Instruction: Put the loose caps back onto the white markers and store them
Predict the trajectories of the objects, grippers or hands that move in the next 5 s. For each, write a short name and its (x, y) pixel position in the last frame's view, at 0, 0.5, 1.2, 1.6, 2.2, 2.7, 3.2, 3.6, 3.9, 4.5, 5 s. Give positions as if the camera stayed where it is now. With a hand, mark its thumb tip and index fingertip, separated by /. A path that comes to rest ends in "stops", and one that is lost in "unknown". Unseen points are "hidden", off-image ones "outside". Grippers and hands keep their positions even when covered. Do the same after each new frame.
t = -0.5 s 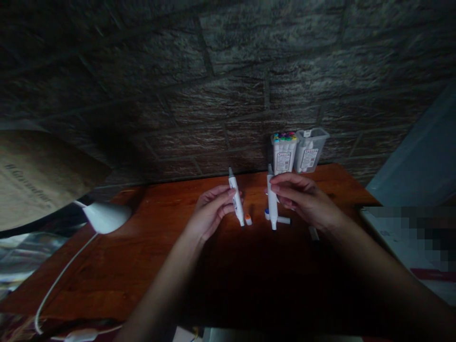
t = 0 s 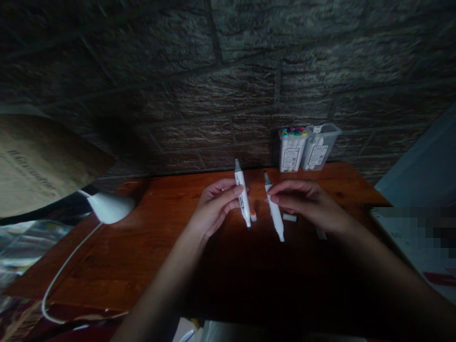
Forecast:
white dual-tip marker: (243, 194) (196, 201) (192, 213) stops
white dual-tip marker: (274, 207) (286, 200) (291, 198) (313, 174) (286, 209) (282, 204) (297, 194) (288, 183) (283, 189) (274, 203) (286, 201)
white cap with purple end: (220, 216) (220, 216) (221, 216) (241, 201) (242, 213) (238, 209) (240, 212) (240, 207) (246, 210) (248, 217) (257, 213)
left hand: (244, 190)/(243, 187) (204, 198)/(203, 199) (225, 221)/(229, 221) (244, 208)/(244, 197) (242, 215)/(242, 213) (239, 215)/(239, 211) (239, 215)/(241, 210) (242, 214)/(239, 203) (247, 218)/(247, 208) (244, 222)/(250, 211) (251, 220)/(255, 208)
right hand: (274, 202)/(268, 196) (282, 186)/(275, 180) (285, 192)/(277, 176) (285, 187)/(279, 171) (258, 221)/(254, 210) (260, 217)/(260, 215) (266, 206)/(267, 206) (273, 185)/(275, 195) (265, 194)/(265, 190) (268, 194)/(276, 215) unknown

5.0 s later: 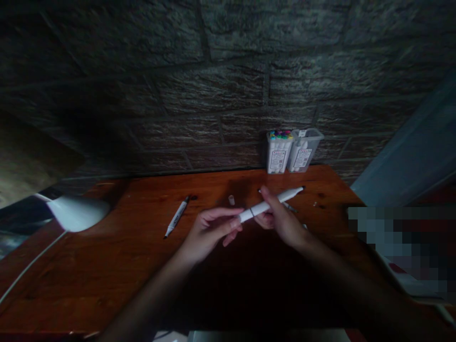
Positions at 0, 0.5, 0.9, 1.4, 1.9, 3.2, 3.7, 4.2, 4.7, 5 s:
white dual-tip marker: (273, 202) (275, 209) (276, 208) (224, 177) (230, 186) (269, 202) (265, 209) (251, 184) (248, 188) (252, 199)
white cap with purple end: (245, 216) (249, 227) (247, 224) (206, 190) (211, 194) hidden hidden (229, 183) (229, 180) (229, 177)
white cap with blue end: hidden hidden hidden (260, 210) (284, 168) hidden hidden hidden hidden (273, 218)
left hand: (238, 223)/(243, 211) (246, 241)/(250, 221) (243, 230)/(247, 216) (206, 194)/(209, 193) (209, 196)/(214, 193) (247, 192)/(244, 211) (243, 197)/(245, 213) (227, 178)/(230, 179) (225, 174)/(224, 168) (226, 175)/(224, 165)

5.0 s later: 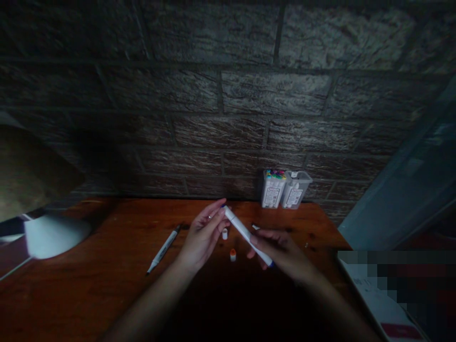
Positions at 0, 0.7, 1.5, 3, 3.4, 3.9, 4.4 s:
white dual-tip marker: (249, 237) (246, 241) (234, 248) (252, 259) (298, 172) (283, 162) (282, 164)
white cap with purple end: (229, 213) (229, 213) (227, 213) (238, 222) (274, 183) hidden hidden
white cap with blue end: (268, 261) (261, 270) (241, 285) (263, 294) (325, 162) (290, 150) (286, 153)
left hand: (226, 211)/(225, 200) (226, 213)/(226, 203) (226, 213)/(227, 201) (238, 225)/(239, 213) (230, 216)/(233, 212) stops
right hand: (252, 239)/(247, 246) (248, 242)/(241, 252) (240, 275)/(234, 267) (240, 252)/(236, 255) (298, 172)/(309, 166) (280, 163)/(285, 160) (275, 159)/(277, 158)

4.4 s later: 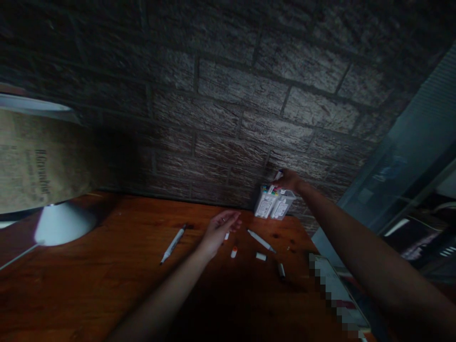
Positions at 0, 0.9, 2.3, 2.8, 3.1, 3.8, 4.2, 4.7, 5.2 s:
white dual-tip marker: (275, 182) (270, 186) (260, 184) (264, 188) hidden hidden hidden hidden hidden
white cap with blue end: (279, 175) (272, 180) (262, 178) (266, 182) hidden hidden hidden hidden hidden
clear plastic box full of markers: (266, 202) (264, 201) (254, 198) (256, 199) (255, 199) (257, 200) (256, 197) (260, 203) (267, 210)
right hand: (270, 178)/(271, 177) (261, 194)/(273, 187) (252, 197)/(268, 173) (257, 197)/(265, 179) (256, 200)/(258, 187) (251, 196)/(259, 188) (253, 197)/(265, 186) (257, 214)/(266, 200) (262, 222)/(268, 209)

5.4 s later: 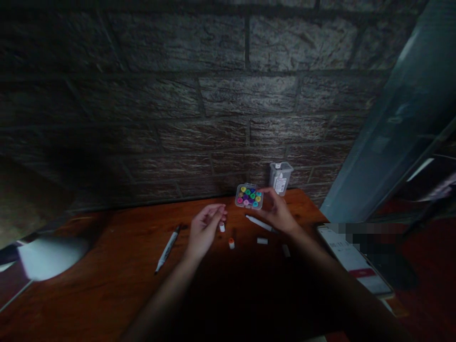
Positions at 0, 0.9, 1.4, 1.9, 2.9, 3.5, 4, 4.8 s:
clear plastic box full of markers: (250, 198) (221, 207) (207, 209) (216, 218) (243, 183) (241, 187) (241, 187) (256, 181)
nearly empty clear plastic box: (280, 178) (280, 178) (280, 178) (280, 178) (280, 178) (278, 179) (251, 186) (212, 201)
left hand: (225, 209)/(225, 206) (228, 216)/(217, 200) (191, 197)/(208, 194) (214, 206)/(212, 201) (222, 213)/(224, 204) (220, 211)/(222, 204) (230, 216)/(224, 199) (217, 208)/(207, 196)
right hand: (253, 211)/(257, 194) (243, 224)/(244, 187) (237, 238)/(233, 200) (232, 234)/(229, 212) (251, 194)/(257, 184) (271, 187)/(287, 178) (247, 206)/(259, 187) (250, 186)/(263, 177)

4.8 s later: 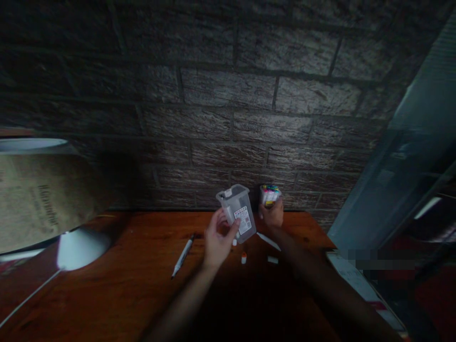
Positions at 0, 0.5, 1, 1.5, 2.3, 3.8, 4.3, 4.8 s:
clear plastic box full of markers: (269, 199) (302, 204) stops
nearly empty clear plastic box: (237, 213) (250, 217) (267, 223) (275, 210) stops
white marker cap: (234, 241) hidden hidden hidden (239, 240) (250, 229) (258, 235) (259, 236)
white dual-tip marker: (269, 241) (269, 241) (269, 241) (269, 241) (269, 241) (271, 240) (294, 222) (295, 240)
left hand: (239, 220)/(230, 208) (248, 228)/(238, 212) (260, 242)/(253, 220) (248, 228)/(244, 211) (241, 239)/(237, 236) (253, 237)/(249, 231) (259, 243)/(258, 236) (259, 244)/(260, 234)
right hand: (263, 204)/(276, 197) (293, 208)/(308, 202) (281, 230)/(279, 210) (279, 219)/(278, 205) (284, 220)/(286, 219) (274, 247)/(271, 241) (287, 225)/(284, 219) (278, 239)/(277, 233)

